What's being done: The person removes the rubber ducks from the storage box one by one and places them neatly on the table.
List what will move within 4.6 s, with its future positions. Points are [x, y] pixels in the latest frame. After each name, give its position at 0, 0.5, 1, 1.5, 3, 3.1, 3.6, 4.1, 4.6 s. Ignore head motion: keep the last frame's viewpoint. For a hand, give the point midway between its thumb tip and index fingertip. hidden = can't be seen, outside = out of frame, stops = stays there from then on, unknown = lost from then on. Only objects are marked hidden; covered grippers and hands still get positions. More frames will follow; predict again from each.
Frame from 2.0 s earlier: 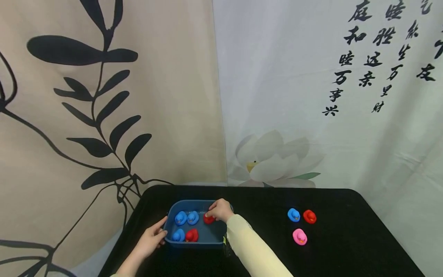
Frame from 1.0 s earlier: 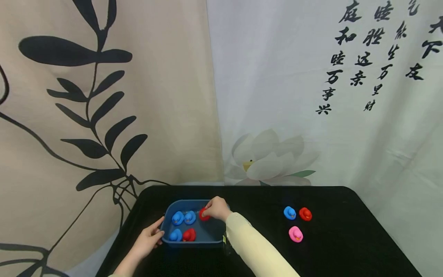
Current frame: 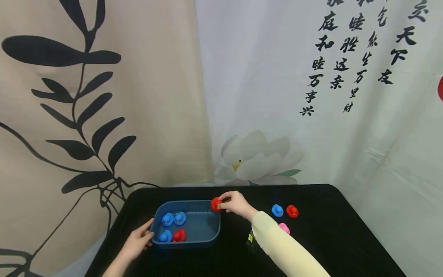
red rubber duck: [216, 205] [251, 196] [286, 194] [304, 201] [308, 209] [307, 210] stops
right hand: [215, 203] [249, 195] [284, 193] [302, 201] [305, 209] [304, 209] [303, 210] [308, 204] [281, 188]

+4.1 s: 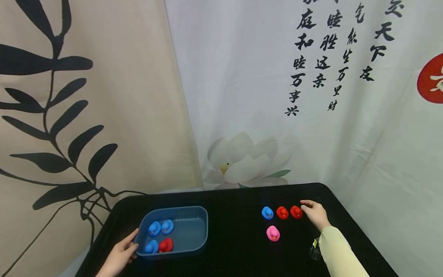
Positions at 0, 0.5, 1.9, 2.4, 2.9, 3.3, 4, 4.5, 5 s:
right hand: [297, 204] [269, 190] [170, 225] [160, 221] [159, 221] [159, 223] [158, 227] [158, 229] [164, 222]

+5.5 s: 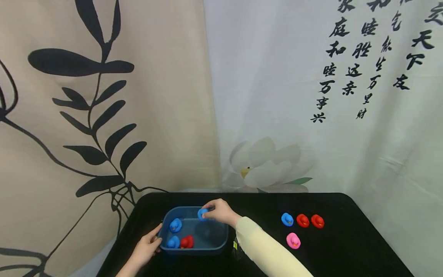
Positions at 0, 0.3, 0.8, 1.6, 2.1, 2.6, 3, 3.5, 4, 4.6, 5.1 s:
blue rubber duck: [203, 215] [219, 213] [252, 211] [304, 207] [329, 212] [337, 215] [335, 217] [333, 220] stops
right hand: [198, 213] [214, 211] [248, 208] [301, 204] [324, 210] [332, 212] [331, 214] [328, 217] [327, 218] [329, 216] [317, 198]

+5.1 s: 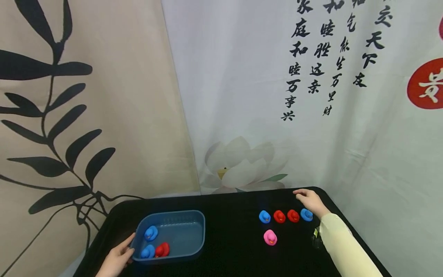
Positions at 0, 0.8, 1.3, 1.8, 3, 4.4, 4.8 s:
right hand: [291, 195] [220, 191] [185, 199] [160, 212] [145, 227] [144, 232] [149, 225]

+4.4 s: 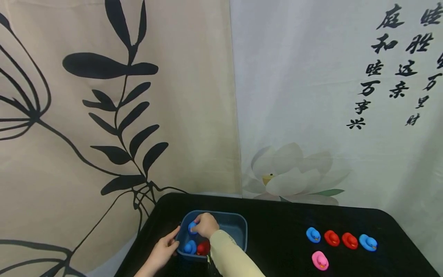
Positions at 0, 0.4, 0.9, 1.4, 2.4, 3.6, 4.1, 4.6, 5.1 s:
blue rubber duck: [193, 228] [197, 223] [218, 218] [256, 223] [311, 230] [342, 250] [344, 257] [342, 260] [342, 262]
right hand: [189, 226] [194, 221] [215, 217] [253, 221] [307, 228] [337, 246] [339, 253] [337, 257] [337, 258]

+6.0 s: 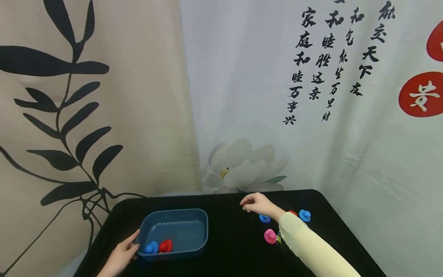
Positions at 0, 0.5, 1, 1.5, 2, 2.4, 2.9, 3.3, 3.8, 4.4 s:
red rubber duck: [165, 246] [165, 246] [165, 246] [165, 246] [165, 252] [162, 250] [164, 248] [171, 236] [179, 229] [199, 224]
right hand: [239, 206] [199, 214] [170, 230] [159, 243] [156, 251] [157, 253] [158, 248] [166, 233] [175, 227] [196, 222]

